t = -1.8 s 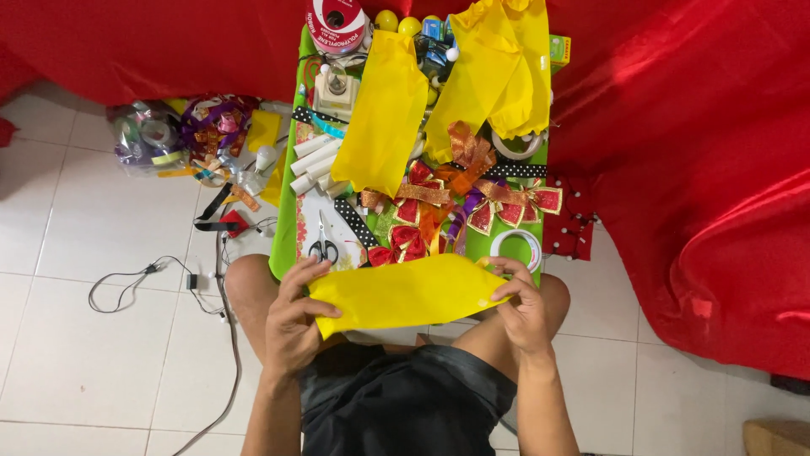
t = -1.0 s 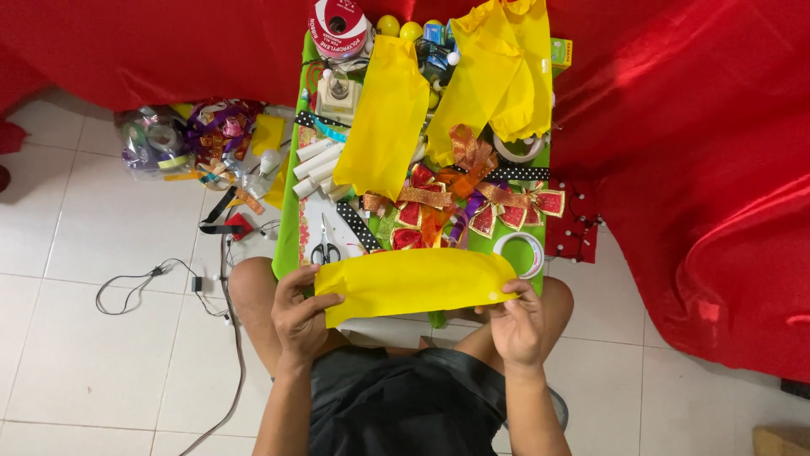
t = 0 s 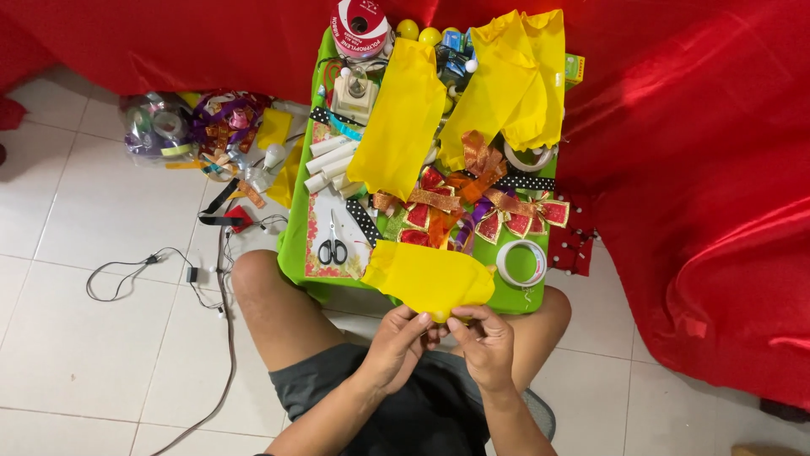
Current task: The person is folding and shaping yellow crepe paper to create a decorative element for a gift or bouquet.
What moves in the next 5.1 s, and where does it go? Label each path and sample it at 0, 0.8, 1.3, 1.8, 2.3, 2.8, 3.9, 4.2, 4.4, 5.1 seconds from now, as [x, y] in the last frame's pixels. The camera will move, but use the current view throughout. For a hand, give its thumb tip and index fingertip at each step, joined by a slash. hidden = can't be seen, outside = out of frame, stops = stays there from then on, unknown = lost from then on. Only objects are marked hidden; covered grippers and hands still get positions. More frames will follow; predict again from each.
yellow crepe paper sheet: [429, 279] [426, 298] [420, 298] [422, 295] [402, 287] [384, 276] [390, 276] [406, 293] [448, 304] [438, 302]
left hand: [427, 318]/[439, 312] [435, 336]/[439, 326] [438, 338]/[442, 335] [440, 335]/[441, 330] [400, 316]/[401, 309] [369, 305]/[368, 296] [371, 301]/[371, 289] [389, 327]/[390, 307] [440, 373]/[451, 360] [427, 309]/[434, 293]
right hand: [451, 327]/[453, 314] [450, 332]/[453, 323] [452, 334]/[453, 326] [449, 333]/[457, 330] [485, 319]/[480, 312] [519, 322]/[526, 321] [540, 305]/[540, 287] [537, 299]/[532, 293] [511, 338]/[472, 308] [460, 331]/[448, 289]

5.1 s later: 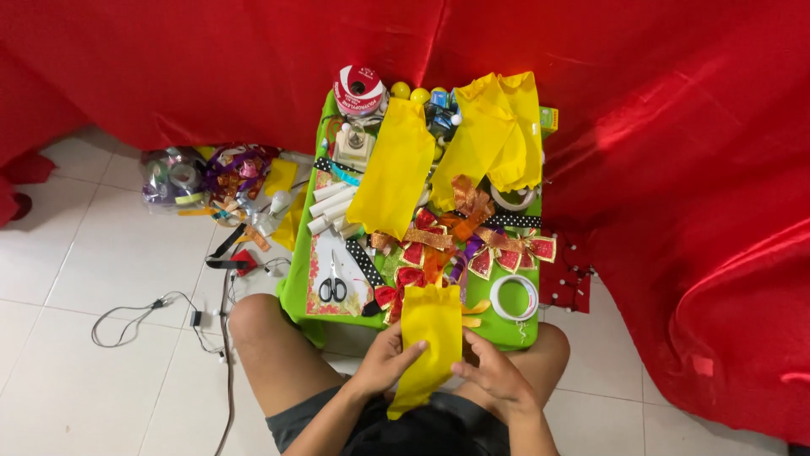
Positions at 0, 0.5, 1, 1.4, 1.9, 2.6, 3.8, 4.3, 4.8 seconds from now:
yellow crepe paper sheet: [429, 339] [415, 218] [401, 180] stops
yellow crepe paper sheet: [472, 142] [472, 142] [484, 148] [486, 134] [506, 157] [426, 301] [462, 310] [451, 306] [429, 333]
left hand: [422, 348]/[429, 331] [389, 329]/[389, 320] [381, 342]/[382, 334] [380, 340]/[381, 333] [379, 342]/[379, 332] [435, 352]/[451, 328] [437, 389]/[440, 381] [421, 354]/[396, 302] [427, 361]/[430, 344]
right hand: [454, 369]/[444, 328] [437, 183]/[434, 173] [480, 155]/[495, 154] [500, 136]/[498, 133] [524, 177]/[533, 141] [468, 304]/[456, 275] [497, 275]/[489, 261] [474, 305]/[462, 284] [443, 287]/[433, 268]

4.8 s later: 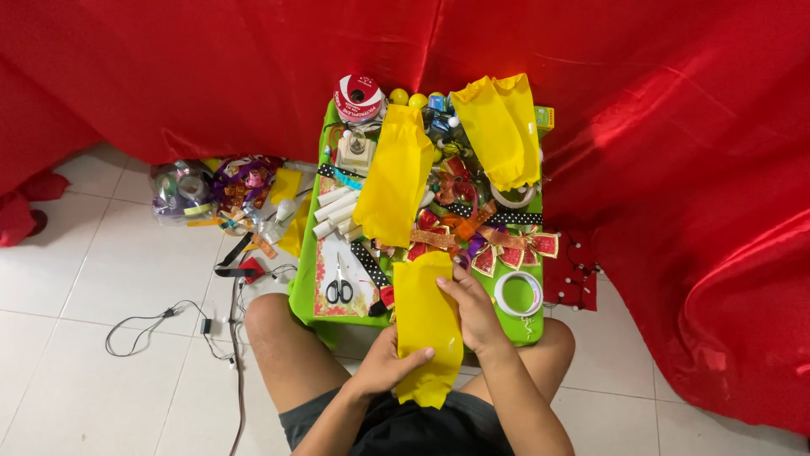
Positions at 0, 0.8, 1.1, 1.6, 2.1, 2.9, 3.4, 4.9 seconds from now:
yellow crepe paper sheet: [428, 327] [403, 342] [401, 337] [407, 349] [375, 320] [368, 324] stops
left hand: [428, 355]/[430, 339] [392, 328]/[401, 320] [402, 339]/[406, 331] [404, 327]/[408, 319] [375, 311]/[381, 309] [367, 315]/[370, 306] stops
right hand: [442, 283]/[432, 265] [436, 332]/[440, 327] [433, 324]/[426, 314] [426, 334]/[423, 326] [457, 334]/[454, 329] [490, 345]/[509, 348] [477, 350]/[485, 348] [533, 339]/[529, 324]

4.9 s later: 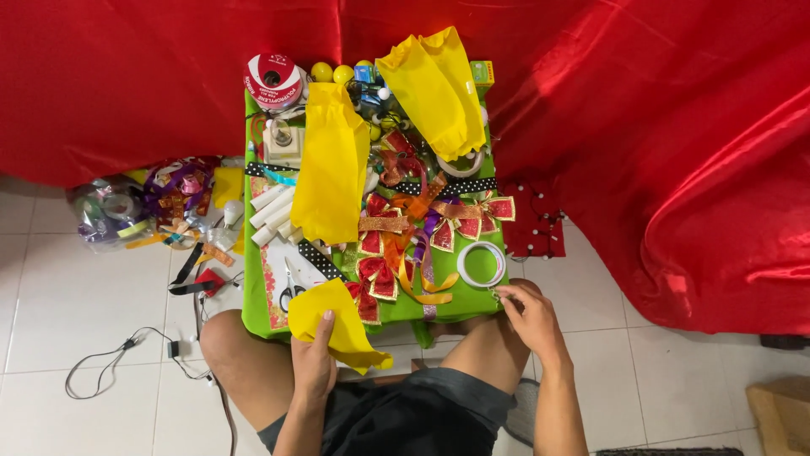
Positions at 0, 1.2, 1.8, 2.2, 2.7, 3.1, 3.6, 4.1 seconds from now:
yellow crepe paper sheet: [334, 324] [332, 328] [332, 327] [332, 327] [354, 316] [345, 315] [340, 304] [339, 177]
left hand: [328, 316]/[328, 301] [326, 318]/[328, 305] [327, 319]/[328, 307] [327, 319]/[327, 307] [362, 326]/[361, 324] [318, 312]/[321, 300] [341, 314]/[332, 299] [305, 320]/[294, 302]
right hand: [504, 302]/[499, 288] [507, 292]/[498, 275] [513, 299]/[498, 291] [515, 296]/[507, 279] [461, 314]/[460, 308] [401, 353]/[398, 345] [359, 311]/[351, 298] [356, 150]/[367, 132]

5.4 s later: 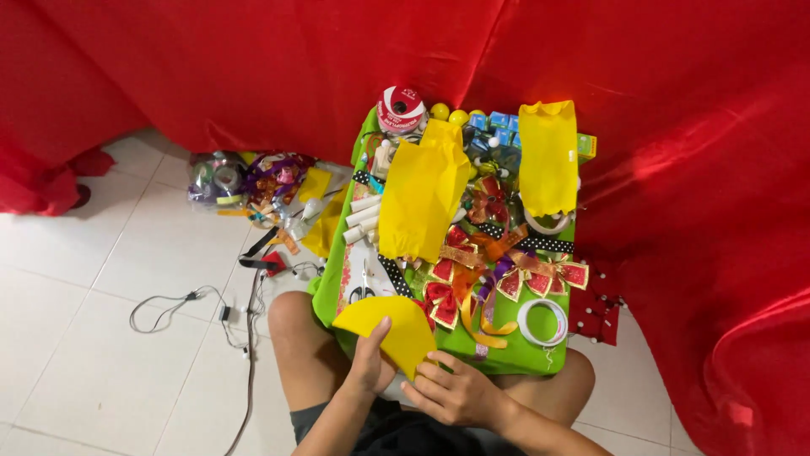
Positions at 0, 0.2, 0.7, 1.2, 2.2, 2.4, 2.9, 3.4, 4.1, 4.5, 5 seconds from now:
yellow crepe paper sheet: [390, 328] [389, 323] [389, 326] [409, 338] [439, 373] [434, 370] [425, 358] [415, 336] [409, 356] [410, 354] [415, 352]
left hand: [386, 322]/[400, 310] [391, 330]/[390, 307] [363, 313]/[369, 298] [377, 341]/[405, 327] [435, 365]/[431, 354] [432, 363]/[430, 345] [410, 349]/[423, 352] [425, 369]/[433, 353] [429, 376]/[431, 371] [428, 373]/[430, 368] [428, 375]/[428, 363]
right hand: [418, 390]/[406, 382] [421, 408]/[430, 365] [435, 370]/[424, 355] [453, 347]/[449, 326] [470, 329]/[484, 307] [442, 360]/[446, 349] [439, 362]/[435, 354] [442, 372]/[443, 361] [437, 380]/[438, 367] [438, 377]/[439, 359] [442, 374]/[440, 362]

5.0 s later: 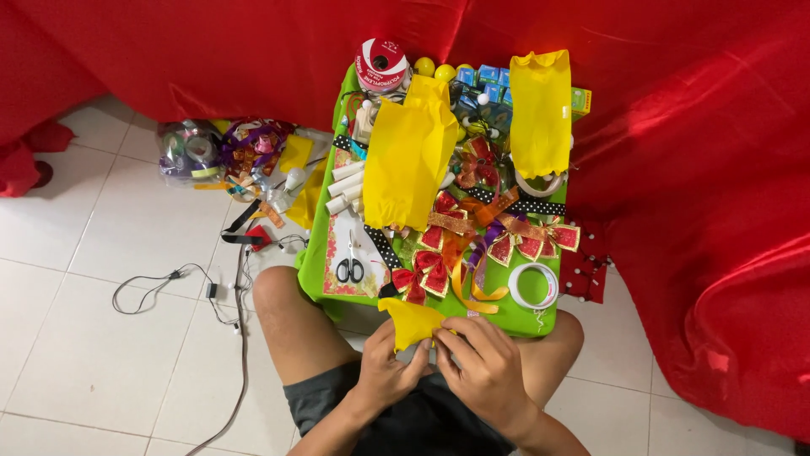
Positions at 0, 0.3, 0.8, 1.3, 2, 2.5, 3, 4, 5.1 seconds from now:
yellow crepe paper sheet: [413, 323] [415, 321] [412, 329] [418, 319] [407, 314] [364, 310] [378, 302] stops
left hand: [426, 344]/[426, 332] [426, 344]/[427, 326] [428, 348]/[428, 335] [425, 346]/[425, 331] [411, 343]/[416, 327] [376, 328]/[377, 314] [379, 326]/[378, 305] [386, 323]/[388, 307] [385, 328]/[387, 310]
right hand: [441, 343]/[439, 331] [442, 344]/[439, 332] [439, 338]/[441, 333] [444, 345]/[444, 337] [466, 322]/[464, 323] [564, 313]/[552, 314] [588, 325]/[576, 320] [543, 325]/[549, 325] [550, 324]/[548, 311]

